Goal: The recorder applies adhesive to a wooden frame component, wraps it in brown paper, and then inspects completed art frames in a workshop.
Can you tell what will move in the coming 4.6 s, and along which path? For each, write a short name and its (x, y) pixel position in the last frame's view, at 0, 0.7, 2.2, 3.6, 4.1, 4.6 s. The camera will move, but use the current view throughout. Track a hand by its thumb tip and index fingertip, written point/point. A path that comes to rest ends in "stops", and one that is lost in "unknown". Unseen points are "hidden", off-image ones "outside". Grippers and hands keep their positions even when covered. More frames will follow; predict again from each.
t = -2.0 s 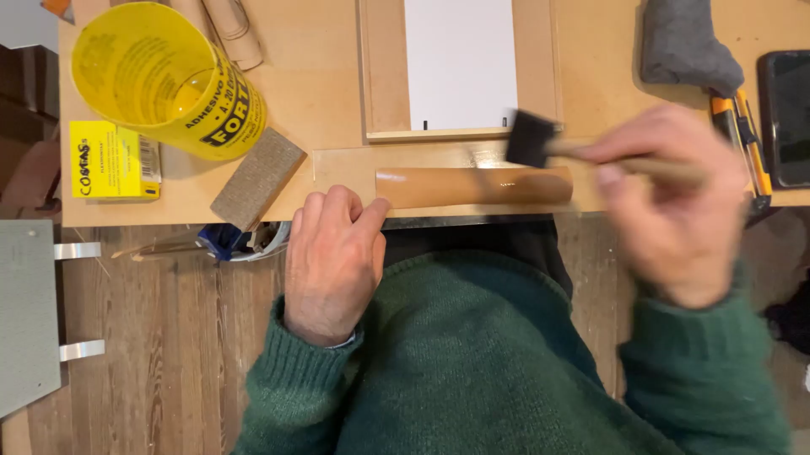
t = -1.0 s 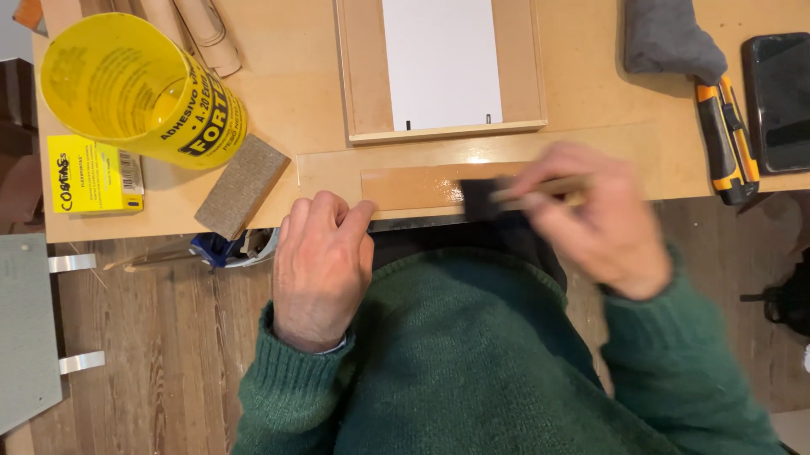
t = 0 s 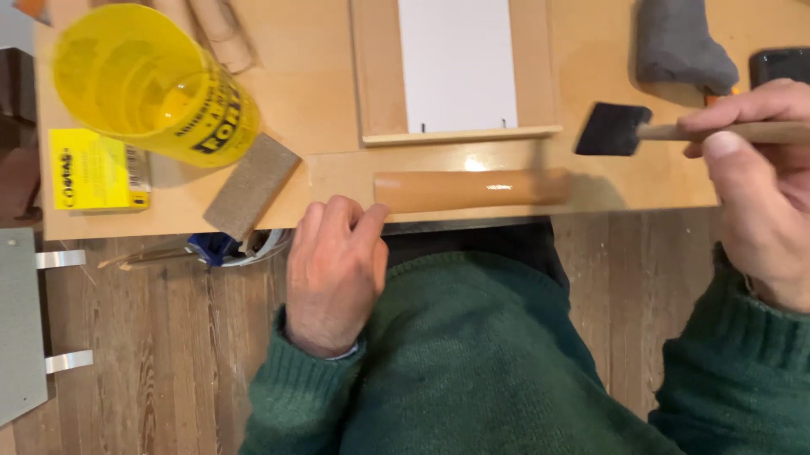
black foam brush with wooden handle: (683, 131) (175, 11) (549, 165) (481, 182) (632, 177) (533, 161)
brown sanding block: (252, 186) (252, 186) (252, 186) (355, 200) stops
yellow plastic adhesive tub: (157, 86) (183, 105) (159, 92) stops
left hand: (374, 239)/(381, 204) (189, 187)/(172, 154) (264, 224)/(173, 174) (347, 243)/(358, 194) (349, 242)/(359, 191) (344, 238)/(357, 190)
right hand: (721, 142)/(708, 138) (225, 42)/(222, 8) (578, 156)/(572, 157) (504, 175)/(500, 167) (636, 164)/(638, 164) (553, 149)/(547, 153)

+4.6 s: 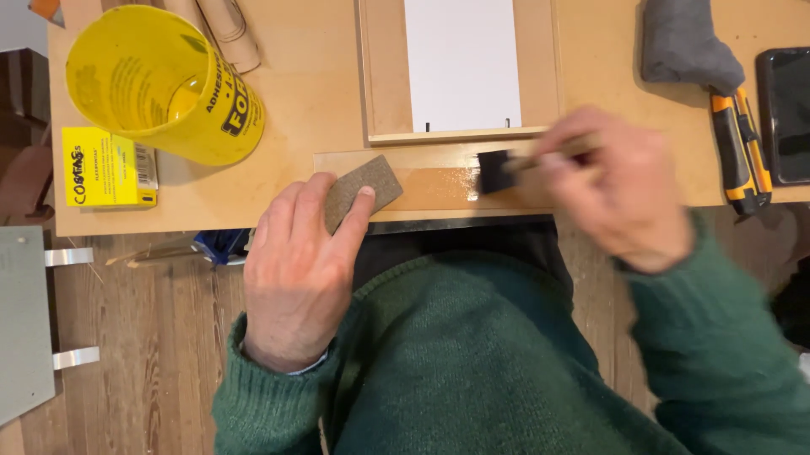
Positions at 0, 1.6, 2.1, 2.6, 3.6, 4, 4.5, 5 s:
black foam brush with wooden handle: (534, 159) hidden hidden hidden (428, 176) (340, 209) (317, 194) (316, 169)
brown sanding block: (358, 195) (264, 195) stops
orange and black utility knife: (738, 149) (738, 149) (713, 126) (595, 261) (547, 253) (589, 312) (608, 330) (604, 324)
left hand: (346, 235)/(360, 188) (594, 262)/(619, 208) (764, 214)/(761, 195) (639, 322)/(651, 317) (594, 302)/(611, 299) (633, 369)/(662, 366) (627, 427)/(650, 415) (624, 418)/(645, 410)

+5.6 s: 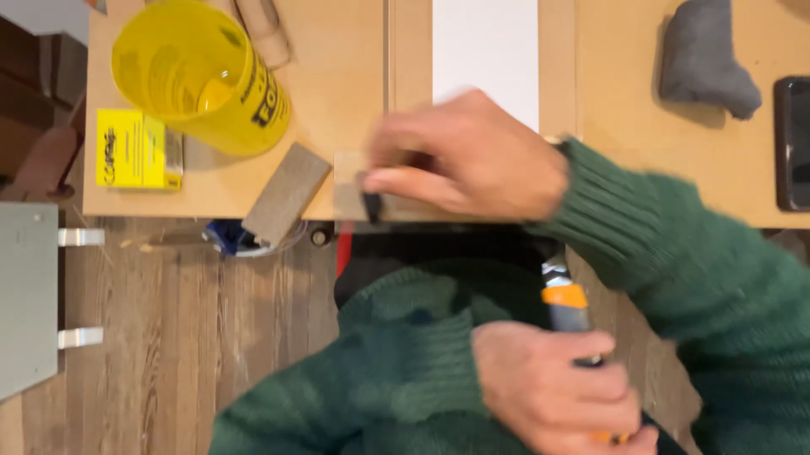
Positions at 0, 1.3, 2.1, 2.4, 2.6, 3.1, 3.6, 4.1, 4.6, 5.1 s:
black foam brush with wooden handle: (377, 190) (594, 93) (154, 38) stops
brown paper tape strip: (478, 182) (478, 182) (478, 182) (478, 182) (478, 182) (478, 182) (484, 182) (488, 175) (489, 131) (484, 112)
orange and black utility knife: (576, 339) (320, 156) (288, 137) (264, 150) stops
left hand: (629, 419)/(625, 416) (335, 235)/(352, 213) (297, 191)/(294, 167) (307, 195)/(313, 180) (323, 187)/(337, 180) (342, 184)/(356, 177) (352, 190)/(362, 176) (401, 212)/(400, 186) (382, 179)/(375, 154) (381, 97)/(364, 62)
right hand: (378, 185)/(388, 167) (611, 133)/(641, 121) (304, 30)/(296, 0) (647, 110)/(640, 91) (696, 193)/(662, 178) (662, 186)/(623, 184) (589, 212)/(589, 184) (576, 146)/(582, 131) (599, 108)/(605, 88) (595, 95)/(590, 89)

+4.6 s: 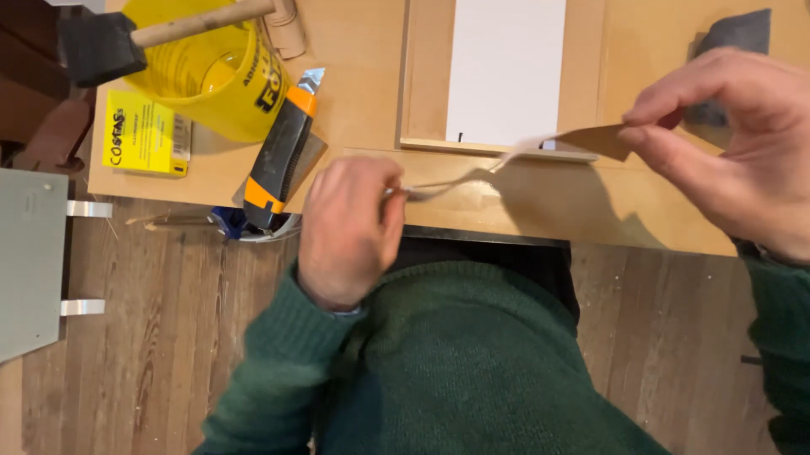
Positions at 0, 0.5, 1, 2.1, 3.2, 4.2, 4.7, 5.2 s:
brown paper tape strip: (513, 154) (507, 132) (507, 136) (505, 137) (505, 139) (496, 138) stops
left hand: (399, 194)/(394, 169) (405, 110)/(391, 74) (404, 116)/(392, 81) (401, 127)/(403, 108) (403, 142)/(404, 117) (549, 259)/(506, 157) (576, 277)/(536, 168) (586, 267)/(567, 166)
right hand: (630, 142)/(638, 123) (623, 124)/(619, 118) (620, 124)/(618, 119) (617, 126)/(615, 122) (623, 134)/(621, 124) (695, 127)/(691, 121) (671, 155)/(674, 137) (622, 143)/(636, 124)

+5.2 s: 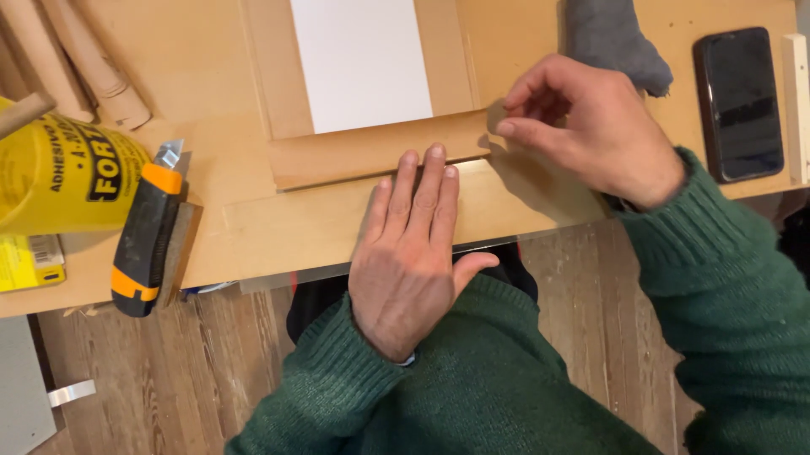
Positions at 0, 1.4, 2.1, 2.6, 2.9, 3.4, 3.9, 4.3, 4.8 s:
left hand: (496, 265)/(447, 169) (526, 263)/(482, 169) (419, 284)/(391, 297) (406, 263)/(381, 275) (407, 264)/(387, 274) (405, 269)/(406, 255) (420, 356)/(389, 348) outside/(457, 421) outside/(568, 446)
right hand: (504, 126)/(515, 102) (484, 125)/(502, 103) (474, 116)/(510, 74) (488, 161)/(515, 71) (384, 176)/(393, 82) (269, 146)/(271, 45) (383, 195)/(404, 219) (445, 255)/(330, 270) (547, 248)/(416, 212)

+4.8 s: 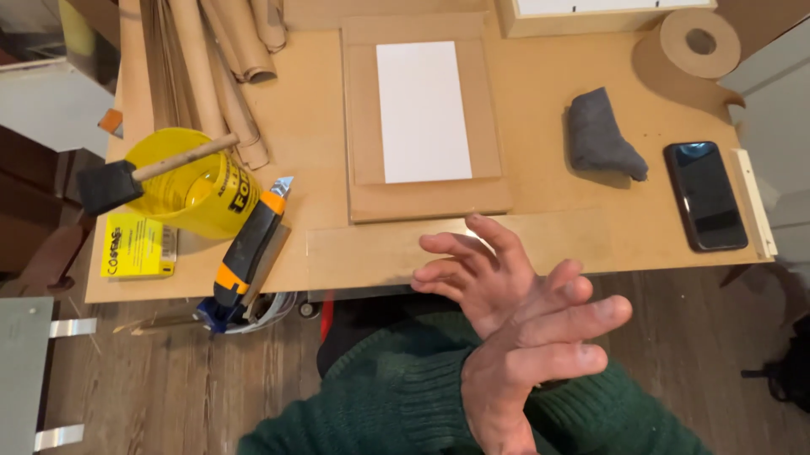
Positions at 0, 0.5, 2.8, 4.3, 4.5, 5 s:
folded grey cloth: (602, 136) (602, 136) (602, 136) (555, 168) (530, 168) (490, 170)
wooden picture frame with white backing: (423, 114) (423, 114) (423, 114) (451, 128) (451, 123) (446, 115)
left hand: outside/(590, 348) (506, 421)/(519, 271) (443, 339)/(420, 342) (381, 175)/(371, 168) (378, 145)/(362, 150) (381, 152)/(371, 153)
right hand: (566, 263)/(466, 230) (534, 263)/(473, 208) (610, 79)/(617, 66) (558, 181)/(552, 154) (540, 177)/(540, 155) (510, 194)/(494, 154)

